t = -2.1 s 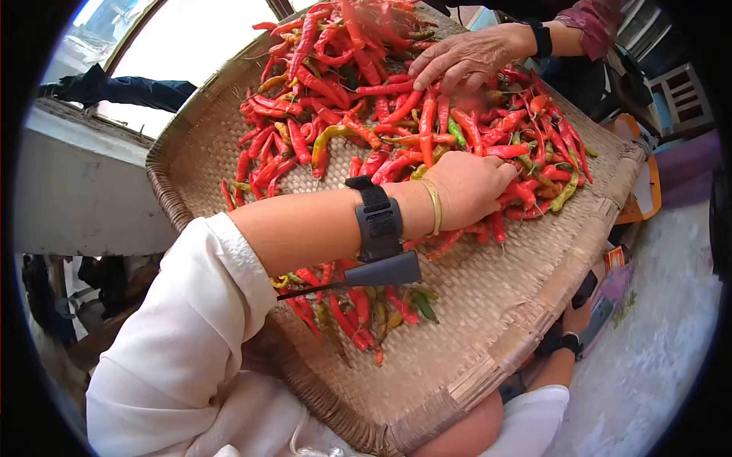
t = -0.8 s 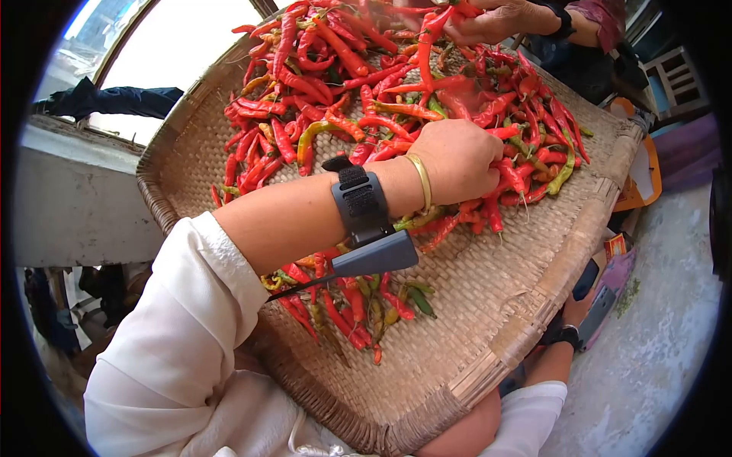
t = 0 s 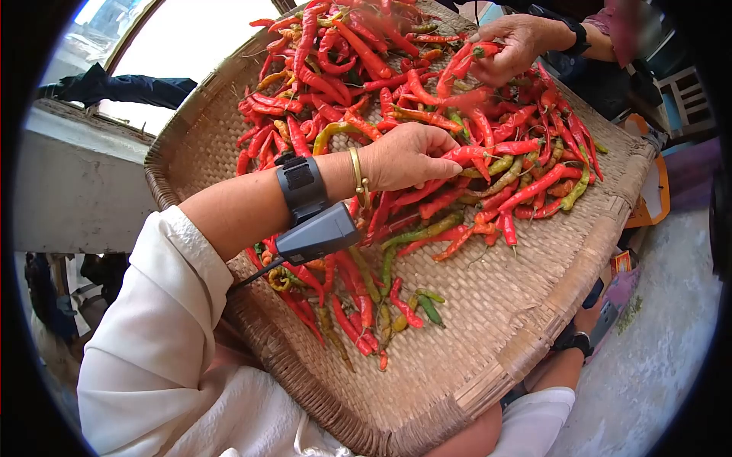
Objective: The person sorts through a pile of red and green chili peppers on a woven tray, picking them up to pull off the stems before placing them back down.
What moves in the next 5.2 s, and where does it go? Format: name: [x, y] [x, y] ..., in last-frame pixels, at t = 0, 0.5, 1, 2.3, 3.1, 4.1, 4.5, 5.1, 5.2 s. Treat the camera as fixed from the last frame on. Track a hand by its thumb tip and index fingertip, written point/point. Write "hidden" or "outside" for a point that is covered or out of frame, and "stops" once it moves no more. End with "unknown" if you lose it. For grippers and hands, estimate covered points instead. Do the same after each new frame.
handful of red chilies: [463, 158] [460, 160] [391, 222] hidden hidden hidden hidden hidden hidden
short red chili: hidden hidden hidden hidden hidden [351, 268] [346, 148] hidden hidden
left hand: [456, 170]/[452, 167] [459, 176]/[449, 175] [390, 243]/[388, 224] unknown
right hand: [575, 301]/[600, 295] [569, 309]/[595, 304] [628, 342]/[632, 307] [359, 331]/[359, 313] [292, 432]/[307, 349] [358, 286]/[366, 265] [416, 264]/[418, 247] [359, 355]/[359, 328] [352, 392]/[355, 367]

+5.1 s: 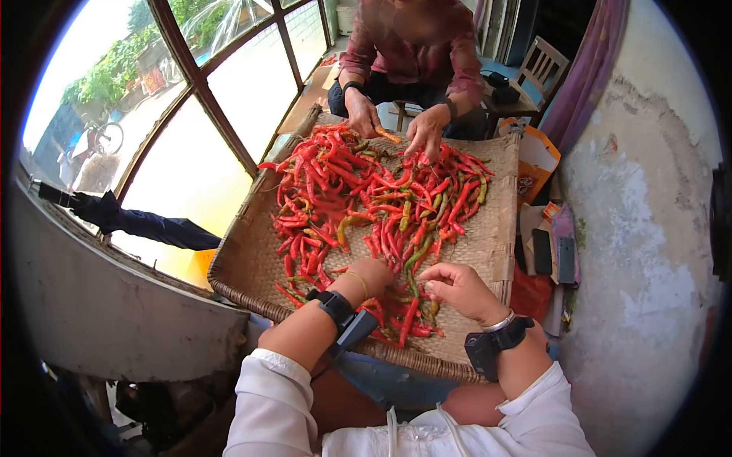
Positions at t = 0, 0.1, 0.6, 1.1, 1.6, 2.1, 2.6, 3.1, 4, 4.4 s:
small green chili: hidden hidden [398, 280] [394, 255] [426, 268] [414, 253] [349, 177] hidden hidden hidden
left hand: [380, 290]/[382, 280] [381, 292]/[379, 286] [403, 289]/[399, 292] [375, 239]/[379, 252] [403, 245]/[408, 260] [405, 249]/[407, 244] [344, 194]/[357, 195] [383, 301]/[382, 295] [394, 273]/[386, 262] [379, 312]/[379, 303]
right hand: [429, 285]/[421, 278] [439, 299]/[431, 292] [398, 290]/[389, 271] [406, 296]/[396, 288] [446, 293]/[436, 299] [412, 267]/[406, 276] [408, 275]/[405, 284] [407, 293]/[406, 285] [406, 294]/[405, 280] [417, 286]/[416, 274]

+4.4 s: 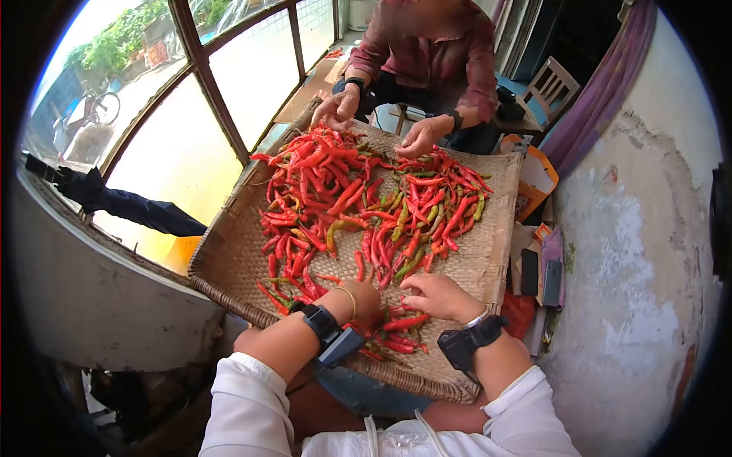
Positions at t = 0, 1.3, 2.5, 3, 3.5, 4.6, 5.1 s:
curved yellow-green chili: [334, 227] [351, 227] [392, 184] [392, 184] [392, 184] hidden hidden
tapered red chili: hidden hidden hidden [393, 271] [409, 265] [418, 247] hidden
left hand: [363, 322]/[364, 313] [347, 245]/[345, 236] [379, 249]/[376, 215] [381, 278]/[390, 265] [404, 275]/[401, 266] [387, 254]/[389, 256] [381, 239]/[385, 245]
right hand: [406, 302]/[406, 289] [397, 306]/[395, 295] [407, 277]/[410, 266] [407, 286]/[410, 274] [415, 269]/[416, 261] [421, 258]/[421, 269] [398, 273]/[391, 264]

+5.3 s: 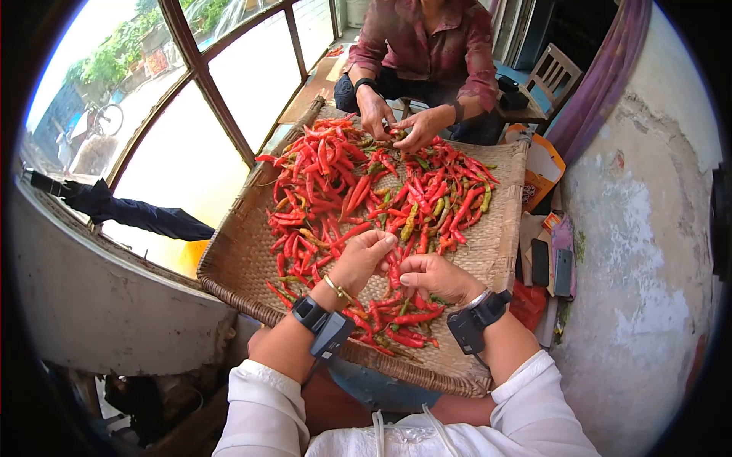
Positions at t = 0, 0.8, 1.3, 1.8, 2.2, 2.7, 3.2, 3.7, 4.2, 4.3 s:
thin yellow-orange chili: hidden hidden hidden hidden [325, 205] [343, 237] [392, 262] [392, 271] [387, 285] [394, 296]
left hand: [391, 236]/[395, 242] [314, 229]/[298, 207] [316, 226]/[284, 191] [327, 202]/[296, 167] [328, 201]/[327, 179] [349, 236]/[357, 216] [387, 265]/[388, 255] [391, 286]/[382, 278] [378, 281]/[380, 273] [381, 292]/[385, 284]
right hand: [401, 279]/[398, 280] [405, 256]/[399, 253] [401, 266]/[394, 259] [397, 273]/[393, 266] [394, 278]/[390, 269] [395, 280]/[392, 269] [399, 269]/[399, 257] [394, 276]/[389, 264] [409, 260]/[409, 266] [407, 261]/[405, 267]

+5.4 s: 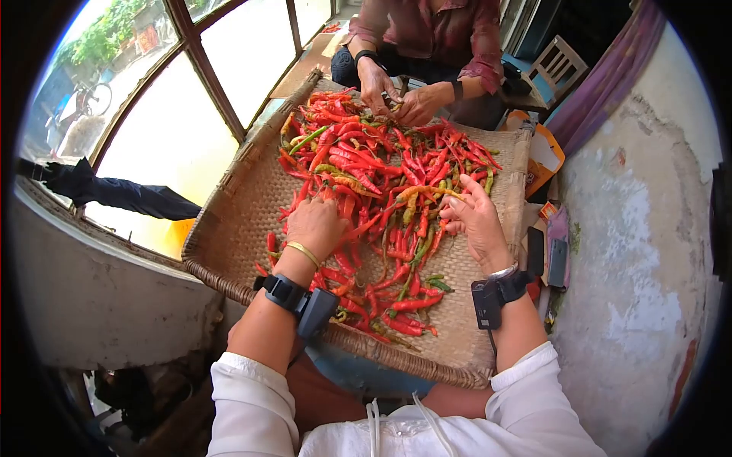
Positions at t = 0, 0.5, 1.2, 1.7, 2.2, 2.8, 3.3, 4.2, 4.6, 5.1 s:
orange-red chili: hidden hidden [390, 247] [432, 233] [421, 193] [421, 193] [421, 193] [421, 193] hidden hidden
plump red chili: hidden hidden hidden [385, 249] [381, 246] [393, 246] [415, 222] hidden hidden hidden
long red chili: hidden hidden hidden hidden hidden hidden hidden [398, 227] [401, 239] [414, 261]
left hand: [346, 219]/[330, 212] [347, 223]/[339, 219] [391, 282]/[386, 274] [371, 277]/[366, 276] [366, 259]/[357, 242] [392, 239]/[395, 237] [381, 239]/[372, 236] [384, 245]/[385, 231] [383, 251]/[381, 246] [391, 239]/[380, 232]
right hand: [454, 197]/[457, 180] [410, 243]/[405, 234] [401, 252]/[400, 258] [433, 232]/[432, 235] [408, 254]/[402, 245] [397, 263]/[389, 253] [418, 229]/[412, 225] [403, 248]/[407, 230] [403, 247]/[406, 228] [423, 235]/[421, 227]

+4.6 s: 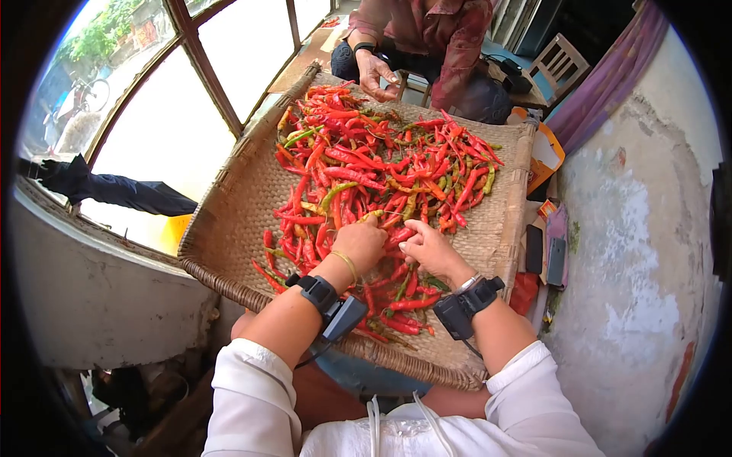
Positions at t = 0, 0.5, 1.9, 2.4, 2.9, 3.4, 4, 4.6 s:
long red chili: [399, 236] [413, 259] hidden hidden hidden hidden hidden hidden
wrinkled orange chili: hidden hidden [394, 271] [402, 269] [396, 252] [436, 168] hidden hidden
left hand: [381, 249]/[379, 243] [389, 237]/[378, 230] [381, 274]/[375, 268] [380, 272]/[375, 267] [382, 258]/[379, 250] [333, 225]/[319, 218] [351, 235]/[342, 216] [392, 268]/[396, 255]
right hand: [401, 245]/[405, 225] [422, 233]/[420, 225] [410, 269]/[405, 252] [429, 224]/[421, 211] [409, 261]/[403, 258] [452, 205]/[458, 191] [414, 251]/[414, 241] [411, 250]/[404, 235]

